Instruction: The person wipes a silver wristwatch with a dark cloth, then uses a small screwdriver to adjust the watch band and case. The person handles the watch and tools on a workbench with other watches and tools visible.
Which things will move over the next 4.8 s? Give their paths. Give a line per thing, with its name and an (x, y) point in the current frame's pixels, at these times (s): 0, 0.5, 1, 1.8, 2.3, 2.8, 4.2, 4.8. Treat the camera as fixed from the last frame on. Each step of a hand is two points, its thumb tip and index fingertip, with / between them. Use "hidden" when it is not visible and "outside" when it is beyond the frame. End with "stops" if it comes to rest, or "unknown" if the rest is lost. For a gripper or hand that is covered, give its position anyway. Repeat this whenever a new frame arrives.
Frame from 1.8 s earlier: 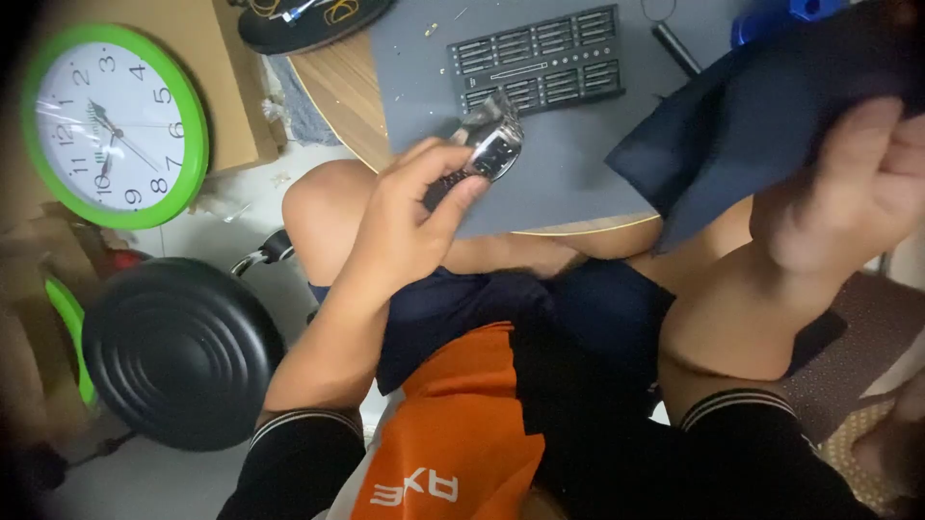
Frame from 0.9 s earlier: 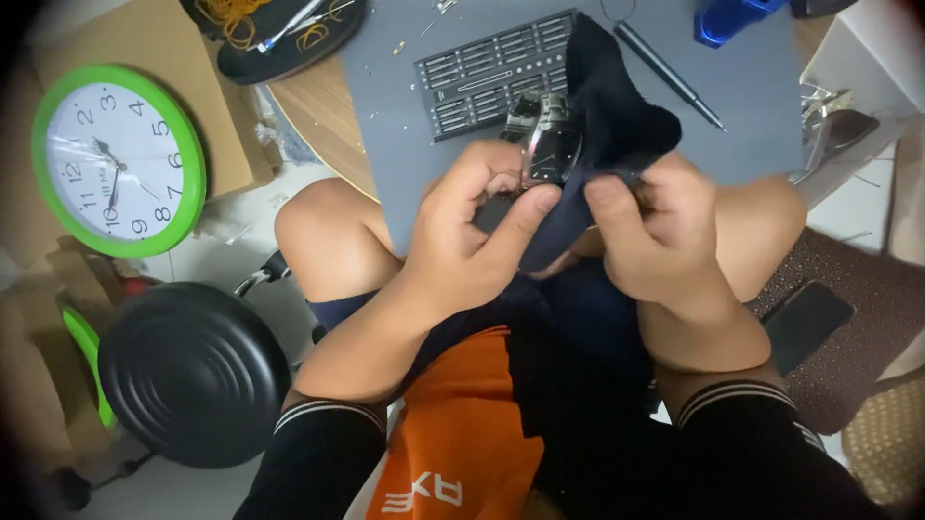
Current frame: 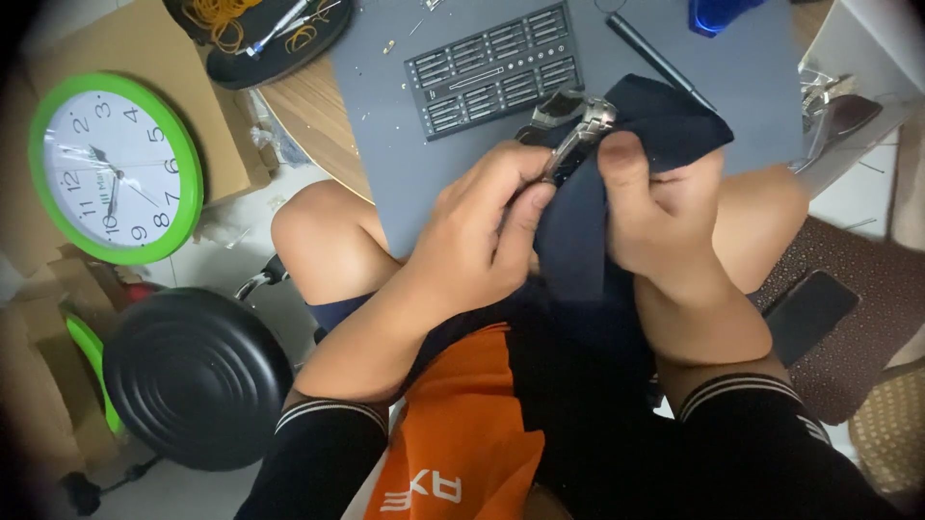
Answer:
silver wristwatch: (577, 142) (575, 144) (551, 150) (533, 140) (533, 112) (543, 117) hidden (532, 174)
dark navy cloth: (614, 166) (617, 165) (621, 151) (621, 108) (532, 179) (516, 198) (523, 171) (523, 123)
left hand: (540, 190)/(552, 179) (539, 197)/(555, 178) (520, 189)/(535, 170) (518, 185)/(526, 163) (498, 197)/(510, 173) (512, 207)/(523, 165) (502, 221)/(503, 214) (504, 200)/(518, 197)
right hand: (613, 128)/(637, 180) (589, 139)/(634, 195) (587, 213)/(591, 205) (608, 147)/(645, 145) (531, 191)/(535, 165) (535, 221)/(522, 180) (528, 275)/(513, 216) (562, 179)/(561, 98)

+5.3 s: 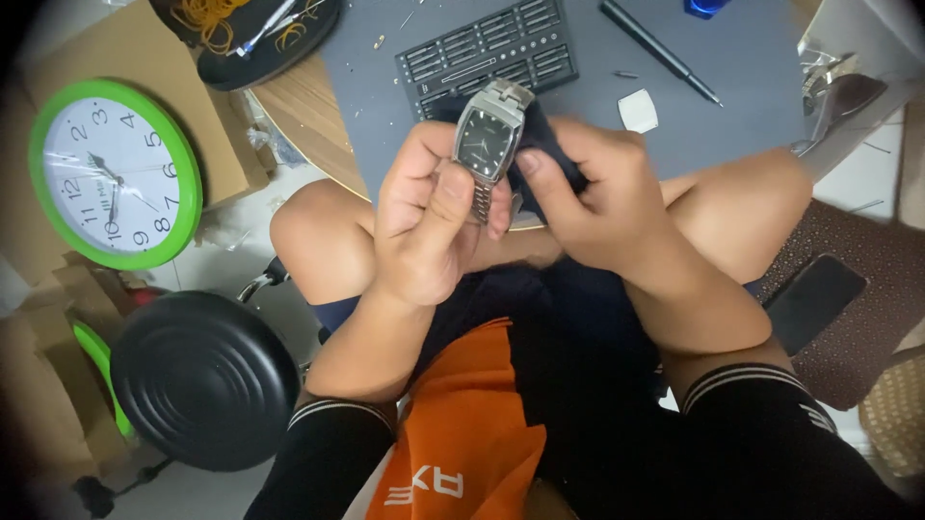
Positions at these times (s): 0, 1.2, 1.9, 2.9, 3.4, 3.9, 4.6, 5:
silver wristwatch: (487, 140) (538, 163) (486, 128) (498, 162) (442, 167) (485, 157) (485, 157) (512, 157)
dark navy cloth: (535, 144) (562, 117) (530, 90) (584, 139) (609, 114) (619, 89) (536, 201) (514, 203)
left hand: (456, 175)/(482, 163) (529, 186)/(557, 195) (416, 142)/(461, 136) (442, 147)/(467, 156) (329, 95)/(365, 140) (389, 76)/(412, 128) (402, 33)/(441, 110) (475, 48)/(563, 119)
right hand: (525, 152)/(527, 170) (588, 117)/(570, 92) (573, 100)/(539, 85) (587, 148)/(578, 107) (681, 77)/(668, 39) (654, 75)/(669, 33) (554, 171)/(523, 157) (520, 178)/(497, 159)

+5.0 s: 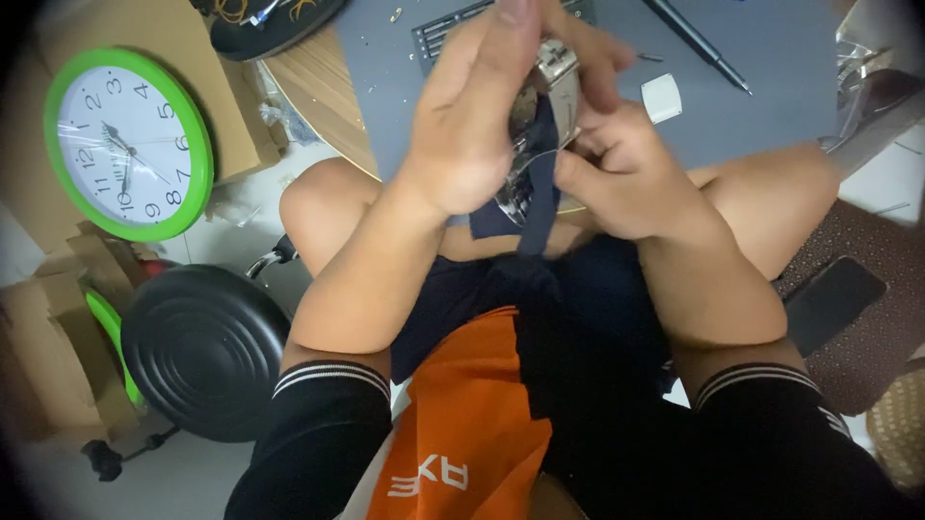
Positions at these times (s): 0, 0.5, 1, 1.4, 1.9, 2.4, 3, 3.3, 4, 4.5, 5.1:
silver wristwatch: (538, 137) (552, 202) (572, 157) (592, 166) (586, 147) (576, 135) (579, 135) (569, 123) (517, 118) (515, 138) (479, 133)
dark navy cloth: (535, 188) (535, 245) (516, 245) (554, 141) (559, 100) (558, 92) (562, 84) (549, 72) (584, 74) (654, 72) (866, 46)
left hand: (511, 11)/(596, 97) (582, 135)/(589, 176) (628, 176)/(583, 141) (512, 163)/(574, 90) (484, 161)/(498, 130) (501, 145)/(513, 116) (507, 149)/(521, 118) (503, 130)/(521, 105) (496, 106)/(507, 97) (491, 132)/(501, 122) (456, 123)/(467, 125)
right hand: (542, 162)/(519, 142) (548, 194)/(542, 174) (542, 153)/(547, 151) (535, 190)/(517, 113) (549, 116)/(556, 129) (545, 129)/(546, 102) (539, 125)/(543, 90) (573, 80)/(550, 95) (613, 73)/(592, 46) (711, 69)/(690, 57) (907, 12)/outside

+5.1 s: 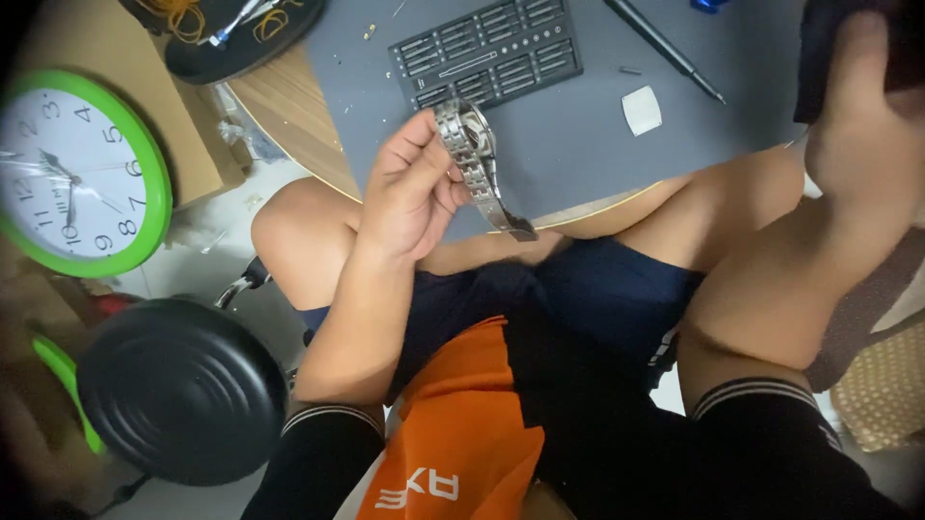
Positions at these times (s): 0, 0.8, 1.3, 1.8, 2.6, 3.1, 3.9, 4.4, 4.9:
silver wristwatch: (471, 149) (470, 116) (483, 128) (490, 120) (514, 122) (502, 114) (490, 94) (520, 111) (530, 113)
dark navy cloth: (838, 51) (690, 26) stops
left hand: (447, 140)/(458, 142) (448, 118)/(464, 96) (460, 123)/(483, 106) (473, 116)/(487, 102) (500, 117)/(507, 111) (493, 108)/(493, 105) (471, 97)/(458, 88) (487, 118)/(506, 70) (490, 122)/(518, 77)
right hand: (878, 19)/(909, 11) (722, 22)/outside (518, 112)/(543, 38) (518, 101)/(530, 40) (542, 104)/(549, 93) (541, 112)/(551, 84) (512, 152)/(530, 128) (563, 141)/(589, 107) (597, 128)/(591, 88)

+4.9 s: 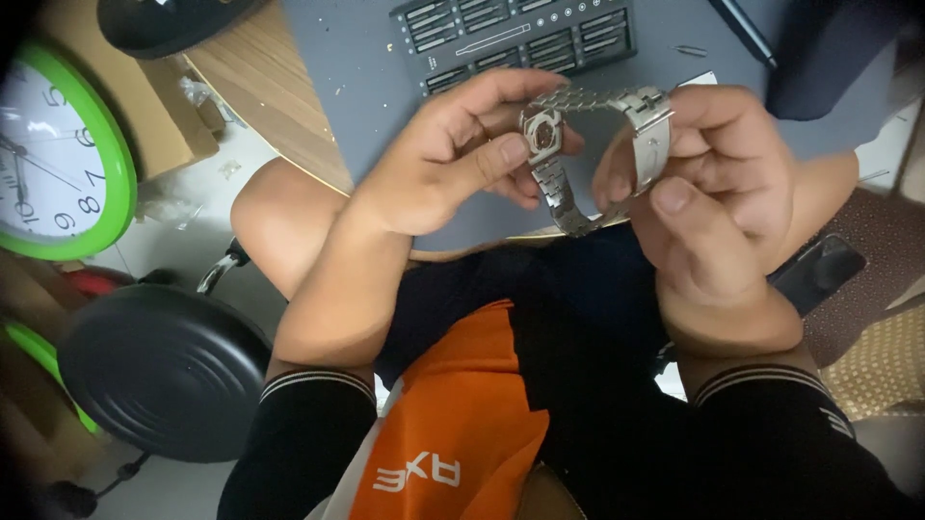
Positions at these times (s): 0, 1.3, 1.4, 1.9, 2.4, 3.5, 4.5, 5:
silver wristwatch: (575, 144) (516, 142) (512, 135) (508, 132) (507, 150) (497, 137) (490, 138) (491, 132)
dark precision screwdriver: (741, 27) hidden hidden (784, 166) (657, 233) (604, 231) (613, 214) (630, 198)
left hand: (524, 149)/(558, 86) (535, 199)/(557, 68) (531, 196)/(554, 62) (532, 238)/(528, 49) (529, 261)/(535, 52) (513, 244)/(518, 76) (467, 234)/(516, 65) (453, 230)/(518, 52)

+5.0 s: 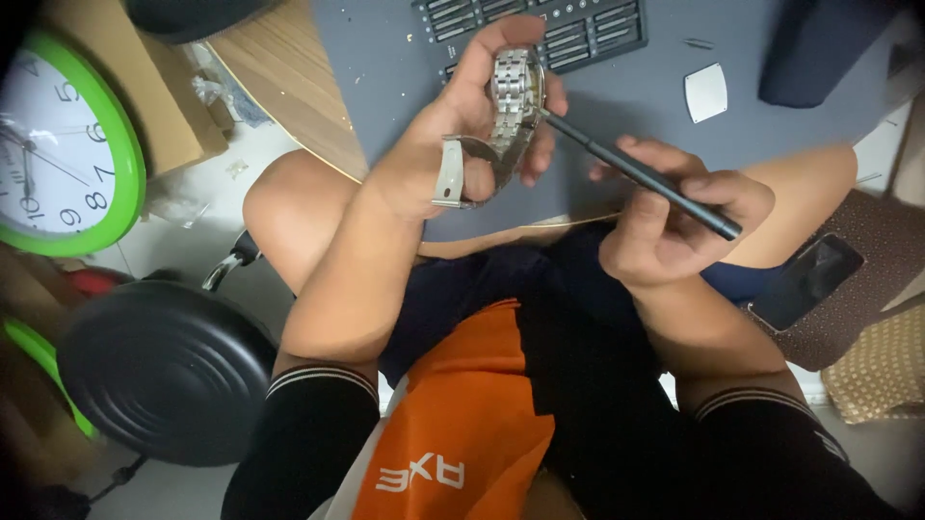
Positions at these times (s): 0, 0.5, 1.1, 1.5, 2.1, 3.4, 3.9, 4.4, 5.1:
silver wristwatch: (513, 101) (521, 109) (525, 148) (531, 140) (528, 144) (516, 124) (513, 123) (506, 130) (506, 128)
dark precision screwdriver: (642, 175) (723, 209) (585, 154) (610, 145) (574, 175) (692, 178) (675, 168) (730, 236) (619, 215)
white watch movement spacer: hidden hidden hidden hidden hidden (639, 128) (610, 122) stops
left hand: (477, 193)/(538, 28) (555, 208)/(551, 23) (566, 213)/(535, 2) (556, 217)/(539, 13) (547, 223)/(558, 15) (538, 168)/(565, 46) (529, 164)/(556, 40) (522, 187)/(560, 57) (512, 208)/(553, 49)
right hand: (650, 187)/(694, 187) (719, 169)/(680, 156) (602, 120)/(537, 101) (583, 127)/(585, 147) (597, 161)/(564, 148) (710, 156)/(660, 100) (691, 158)/(640, 104) (715, 253)/(740, 188) (619, 262)/(617, 199)

